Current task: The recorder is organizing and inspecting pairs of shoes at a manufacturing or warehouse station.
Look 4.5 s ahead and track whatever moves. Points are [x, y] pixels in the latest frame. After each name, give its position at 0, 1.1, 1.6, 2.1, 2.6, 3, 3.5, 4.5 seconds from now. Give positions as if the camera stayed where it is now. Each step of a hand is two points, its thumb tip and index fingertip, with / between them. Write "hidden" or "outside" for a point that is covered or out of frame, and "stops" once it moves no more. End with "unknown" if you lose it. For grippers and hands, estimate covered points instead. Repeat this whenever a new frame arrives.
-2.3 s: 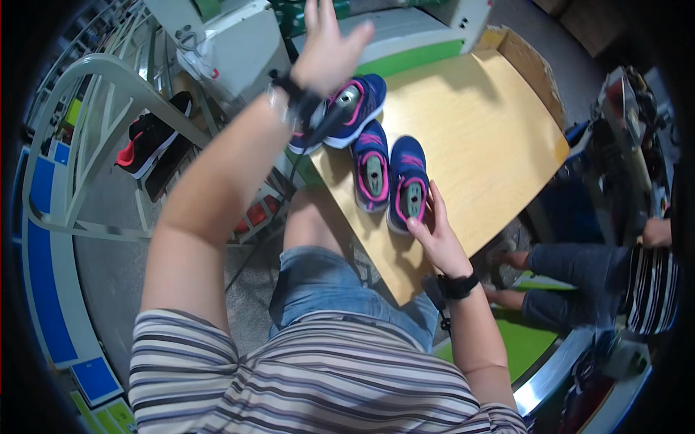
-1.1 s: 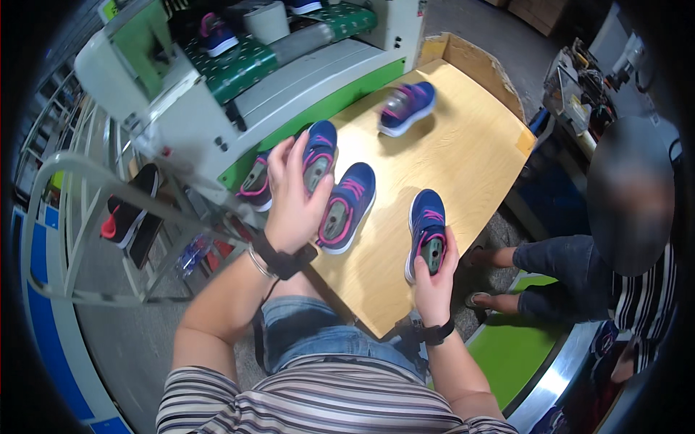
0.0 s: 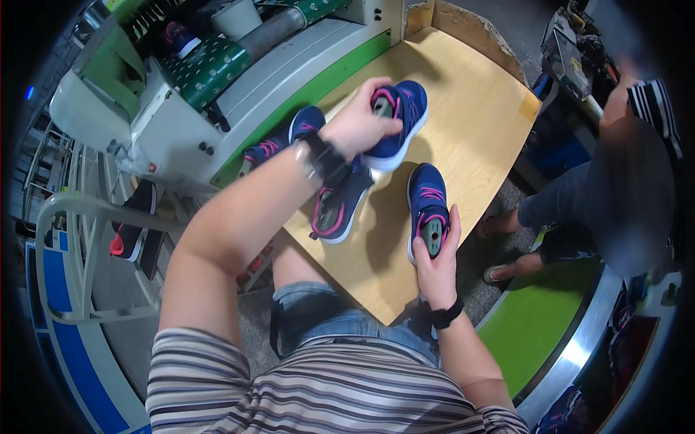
navy sneaker with pink laces: [428, 210] [411, 217] [411, 219] [411, 217] [411, 219] [407, 229] stops
navy sneaker with pink laces: [396, 123] [371, 219] [364, 219] stops
navy sneaker with pink laces: hidden hidden [389, 73] [410, 103] [394, 111] [394, 119] [450, 179] [448, 223]
left hand: [402, 125]/[389, 84] [376, 233]/[368, 192] [365, 63]/[340, 48] [370, 107]/[417, 84] [416, 106]/[376, 99] [428, 219]/[404, 154] [335, 156]/[308, 117] [390, 282]/[416, 258]
right hand: [420, 242]/[452, 210] [396, 239]/[438, 209] [390, 255]/[433, 221] [387, 261]/[432, 226] [389, 252]/[433, 215] [422, 139]/[444, 112] [459, 198]/[477, 170] [436, 239]/[475, 212]

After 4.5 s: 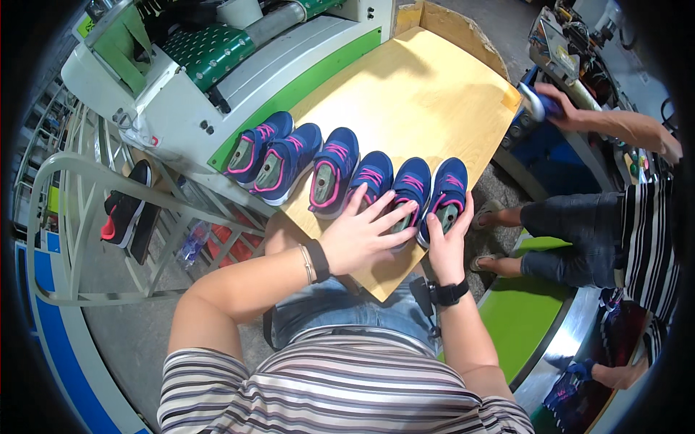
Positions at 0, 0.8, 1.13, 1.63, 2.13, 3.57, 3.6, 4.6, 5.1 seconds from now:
navy sneaker with pink laces: [444, 200] [447, 181] [448, 181] [453, 182] [448, 189] [450, 180] [449, 181] [448, 188] [447, 191]
navy sneaker with pink laces: hidden [401, 52] [419, 62] [393, 79] [265, 128] hidden hidden [233, 146] [233, 146]
navy sneaker with pink laces: hidden hidden hidden hidden hidden [364, 91] [365, 94] [283, 157] [283, 157]
left hand: [389, 258]/[415, 231] [394, 44]/[375, 30] [420, 68]/[395, 48] [385, 85]/[384, 53] [257, 127]/[247, 108] [346, 92]/[337, 71] [350, 95]/[342, 67] [283, 168]/[262, 127] [306, 219]/[309, 214]
right hand: [432, 218]/[469, 193] [438, 216]/[466, 189] [436, 216]/[465, 191] [444, 207]/[471, 182] [443, 200]/[470, 176] [440, 210]/[466, 184] [440, 210]/[466, 184] [442, 199]/[470, 175] [437, 211]/[454, 189]

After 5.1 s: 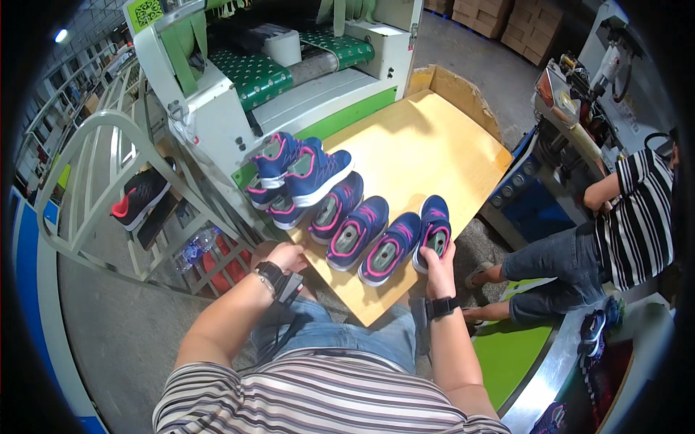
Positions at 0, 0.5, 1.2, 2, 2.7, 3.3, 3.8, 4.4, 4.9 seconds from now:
navy sneaker with pink laces: [433, 232] [412, 243] [416, 232] [431, 198] [428, 218] [422, 214] [426, 211] [432, 203] [429, 197]
navy sneaker with pink laces: hidden hidden [341, 121] [369, 137] [334, 208] stops
navy sneaker with pink laces: hidden hidden hidden hidden hidden hidden [357, 135] [352, 144] [371, 146]
left hand: [303, 247]/[306, 244] [282, 252]/[283, 254] [309, 192]/[311, 164] [371, 148]/[351, 122] [323, 223]/[318, 177] [329, 235]/[316, 195] [329, 236]/[315, 193] [351, 151]/[332, 151] [372, 145]/[359, 127]
right hand: [423, 250]/[440, 233] [407, 260]/[431, 243] [424, 250]/[444, 232] [417, 237]/[439, 217] [426, 231]/[447, 213] [427, 232]/[449, 215] [426, 233]/[448, 215] [421, 243]/[442, 224] [425, 233]/[449, 220]

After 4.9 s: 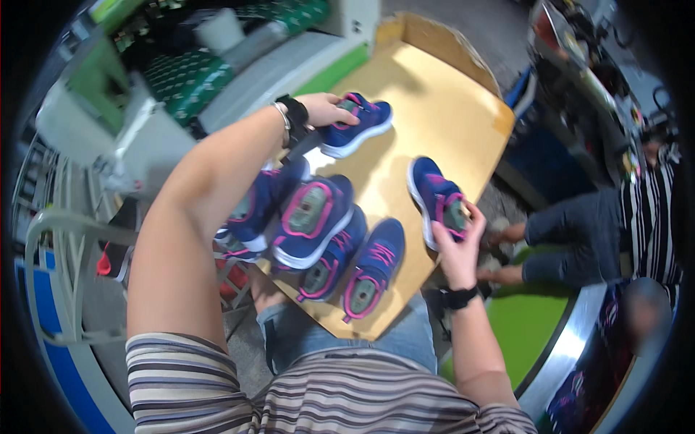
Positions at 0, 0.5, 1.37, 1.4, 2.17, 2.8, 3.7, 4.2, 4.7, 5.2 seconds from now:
navy sneaker with pink laces: [372, 268] [372, 268] [372, 268] [372, 268] [372, 268] [388, 271] [387, 287] [396, 270] [370, 42] [264, 3]
navy sneaker with pink laces: [439, 201] outside hidden hidden [249, 6] [249, 6] hidden hidden hidden hidden
navy sneaker with pink laces: [356, 124] [192, 58] [154, 77] stops
navy sneaker with pink laces: hidden hidden hidden hidden [424, 96] [424, 96] [442, 158] [217, 74] [172, 66] [172, 66]
left hand: [357, 124]/[339, 101] [202, 54]/[168, 41] [296, 252]/[274, 212] [297, 251]/[277, 215] unknown
right hand: [436, 224]/[462, 204] outside [400, 268]/[415, 237] [398, 267]/[415, 236] [392, 274]/[415, 240] [388, 287]/[389, 246] [453, 169]/[451, 158] [388, 309]/[424, 256] [413, 64]/[434, 26] [318, 85]/[288, 65]

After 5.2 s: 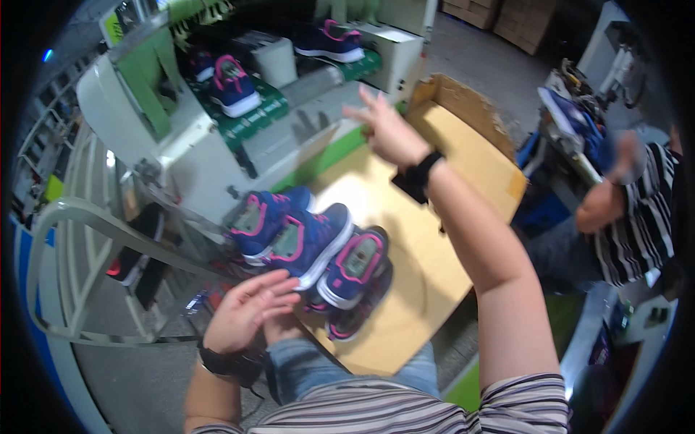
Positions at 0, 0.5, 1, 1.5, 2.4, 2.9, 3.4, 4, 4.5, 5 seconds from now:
navy sneaker with pink laces: hidden [452, 115] [432, 119] [444, 138] [422, 288] [410, 280] stops
left hand: [269, 290]/[283, 272] [322, 303]/[334, 281] [358, 324]/[349, 272] [353, 324]/[344, 282] [353, 311]/[371, 288] [346, 303]/[363, 289] [344, 304]/[364, 292] [344, 304]/[363, 292] [358, 318]/[375, 305] [359, 335]/[379, 320]
right hand: [368, 135]/[344, 110] [425, 247]/[424, 223] [396, 135]/[405, 113] [440, 142]/[453, 121] [379, 282]/[399, 253] [377, 280]/[395, 250] [377, 282]/[395, 253] [375, 281]/[395, 252] [386, 292]/[418, 263] [426, 170]/[439, 167]

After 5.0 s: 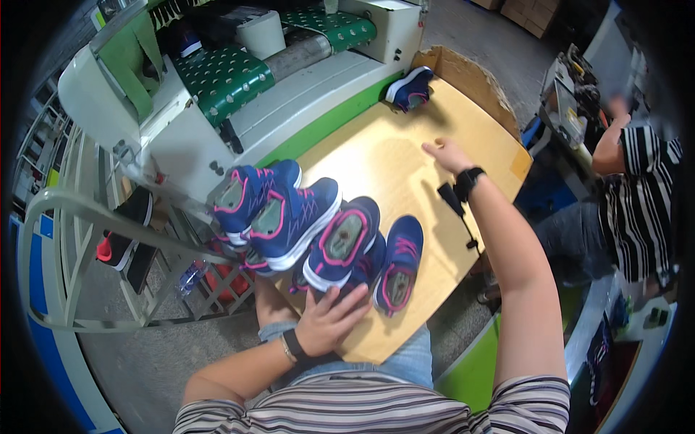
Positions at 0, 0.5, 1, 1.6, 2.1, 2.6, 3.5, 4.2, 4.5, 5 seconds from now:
navy sneaker with pink laces: [409, 89] [403, 93] [438, 272] [428, 259] [428, 259] [428, 259] [317, 11] hidden hidden hidden
navy sneaker with pink laces: hidden hidden hidden [364, 126] [389, 127] [332, 143] [209, 62] hidden hidden hidden
left hand: [349, 320]/[369, 304] [343, 334]/[366, 319] [352, 309]/[371, 300] [352, 313]/[370, 301] [305, 311]/[316, 301] [281, 126]/[387, 135] [269, 274]/[277, 242] [355, 321]/[377, 294] [415, 344]/[435, 324] [394, 321]/[403, 297]
right hand: [420, 144]/[435, 143] [401, 92]/[429, 101] [436, 271]/[460, 242] [444, 227]/[464, 204] [386, 161]/[402, 114] [461, 221]/[456, 159] [342, 40]/[331, 10] [459, 386]/[459, 380] outside [531, 432]/outside

